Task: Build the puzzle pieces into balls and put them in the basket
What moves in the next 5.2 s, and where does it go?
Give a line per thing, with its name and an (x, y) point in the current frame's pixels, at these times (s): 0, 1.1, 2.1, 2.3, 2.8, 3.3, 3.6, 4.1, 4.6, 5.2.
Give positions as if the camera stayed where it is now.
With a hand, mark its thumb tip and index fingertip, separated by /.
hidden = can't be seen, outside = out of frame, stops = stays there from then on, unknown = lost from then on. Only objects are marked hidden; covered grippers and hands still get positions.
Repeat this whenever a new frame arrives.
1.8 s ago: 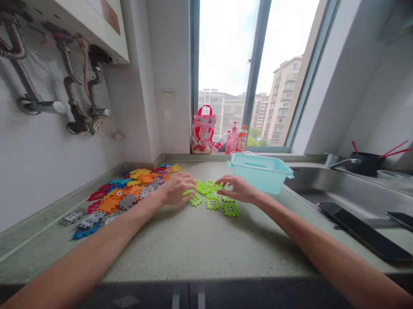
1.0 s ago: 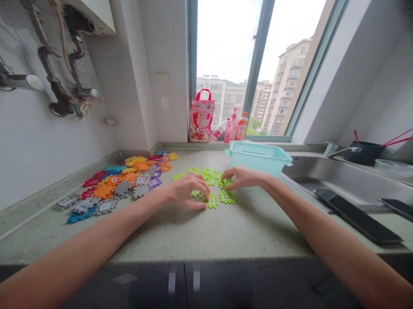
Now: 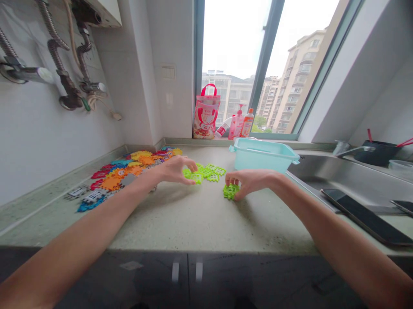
stack of green puzzle pieces: (192, 176) (207, 183) (208, 187) stops
left hand: (194, 183)/(196, 174) (207, 197)/(202, 190) (195, 173)/(195, 170) (192, 174)/(189, 172) (199, 167)/(194, 162) (205, 166)/(207, 168) (199, 179)/(206, 173) (201, 177)/(201, 174) (198, 175)/(194, 168) (200, 163)/(201, 157)
right hand: (237, 200)/(228, 188) (215, 187)/(211, 177) (223, 178)/(222, 176) (226, 177)/(224, 174) (224, 168)/(220, 162) (219, 173)/(216, 171) (224, 174)/(224, 171) (225, 175)/(222, 172) (220, 173)/(217, 168) (226, 177)/(222, 171)

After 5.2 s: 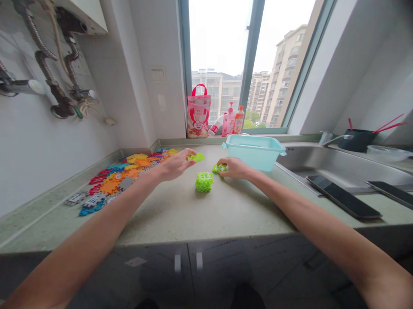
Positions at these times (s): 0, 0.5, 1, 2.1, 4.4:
small bunch of green puzzle pieces: (219, 169) (211, 159) (206, 170) hidden hidden
left hand: (194, 161)/(195, 156) (204, 181)/(204, 165) (199, 195)/(198, 183) (192, 197)/(197, 176) (188, 194)/(193, 176)
right hand: (220, 173)/(216, 167) (214, 164)/(211, 157) (208, 177)/(203, 171) (200, 194)/(189, 179) (250, 152)/(250, 149)

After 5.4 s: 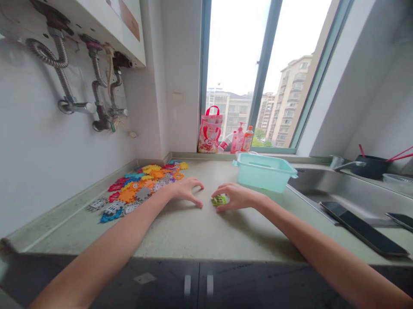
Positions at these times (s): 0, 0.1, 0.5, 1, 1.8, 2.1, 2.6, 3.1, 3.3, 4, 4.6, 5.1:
single green puzzle piece: (219, 200) (221, 200) (266, 156) hidden hidden hidden hidden hidden hidden hidden hidden hidden
blue puzzle piece: (110, 216) (110, 216) (110, 216) (110, 216) (110, 216) (110, 216) (110, 216) (110, 216) (110, 216) (112, 216) (114, 216) (131, 225)
left hand: (203, 208)/(204, 190) (203, 208)/(205, 190) (202, 207)/(204, 190) (208, 200)/(206, 187) (211, 191)/(207, 181) (211, 190)/(206, 181) (210, 191)/(206, 182) (204, 188)/(201, 181) (202, 188)/(202, 182) (160, 198)/(152, 190) (110, 215)/(106, 194) (128, 243)/(135, 212)
right hand: (218, 210)/(210, 196) (219, 208)/(210, 196) (259, 157)/(258, 152) (269, 150)/(267, 140) (214, 185)/(213, 175) (216, 184)/(222, 168) (222, 185)/(229, 183) (215, 190)/(210, 186) (216, 191)/(211, 187) (217, 192)/(212, 188) (222, 190)/(217, 186) (222, 190)/(216, 187)

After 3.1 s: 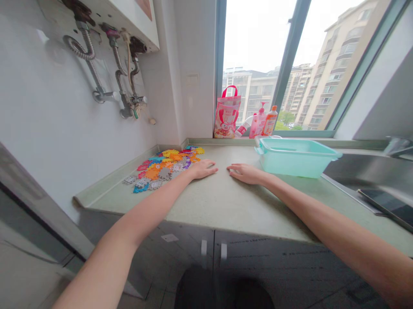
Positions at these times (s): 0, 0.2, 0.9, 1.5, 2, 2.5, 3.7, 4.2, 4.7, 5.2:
gray puzzle piece: hidden hidden hidden (202, 185) (202, 185) (203, 187) (209, 186) (211, 186) stops
blue puzzle piece: (139, 189) (139, 189) (141, 189) (142, 189) (156, 195) (189, 195) (135, 182) stops
left hand: (218, 170)/(216, 165) (217, 170)/(217, 165) (178, 177)/(171, 170) (139, 187)/(135, 172) (154, 209)/(158, 187) (189, 205)/(194, 184) (147, 203)/(159, 191) (194, 181)/(201, 177) (192, 168)/(189, 159) (180, 163)/(179, 165)
right hand: (230, 173)/(225, 169) (231, 174)/(226, 170) (232, 174)/(227, 171) (238, 173)/(232, 170) (237, 173)/(231, 170) (208, 194)/(198, 181) (212, 191)/(206, 185) stops

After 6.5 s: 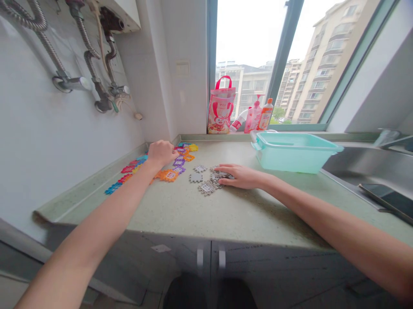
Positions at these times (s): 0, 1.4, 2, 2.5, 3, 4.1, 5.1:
left hand: (175, 152)/(172, 153) (189, 157)/(191, 158) (206, 172)/(205, 171) (201, 169)/(202, 162) (197, 172)/(202, 167) (193, 174)/(198, 168) (204, 180)/(203, 171)
right hand: (218, 182)/(212, 170) (228, 164)/(222, 161) (227, 176)/(226, 174) (231, 175)/(224, 172) (219, 170)/(218, 168) (225, 167)/(229, 166) (221, 172)/(220, 168)

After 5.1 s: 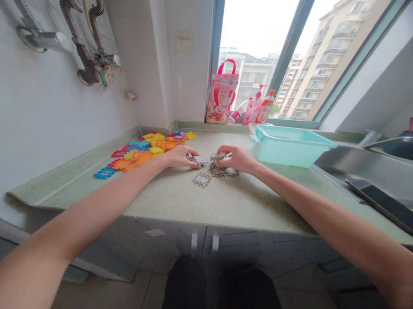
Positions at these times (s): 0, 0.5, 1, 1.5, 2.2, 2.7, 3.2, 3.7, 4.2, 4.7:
left hand: (201, 168)/(199, 160) (206, 169)/(207, 157) (204, 169)/(209, 154) (205, 169)/(206, 157) (214, 169)/(204, 161) (212, 170)/(204, 156) (211, 170)/(200, 160) (211, 171)/(202, 162) (211, 170)/(205, 156) (211, 169)/(201, 161)
right hand: (218, 162)/(217, 157) (208, 167)/(204, 159) (209, 166)/(204, 156) (229, 164)/(217, 154) (207, 160)/(204, 157) (218, 153)/(213, 152) (237, 173)/(226, 165) (213, 155)/(210, 150) (212, 161)/(206, 151) (227, 170)/(221, 168)

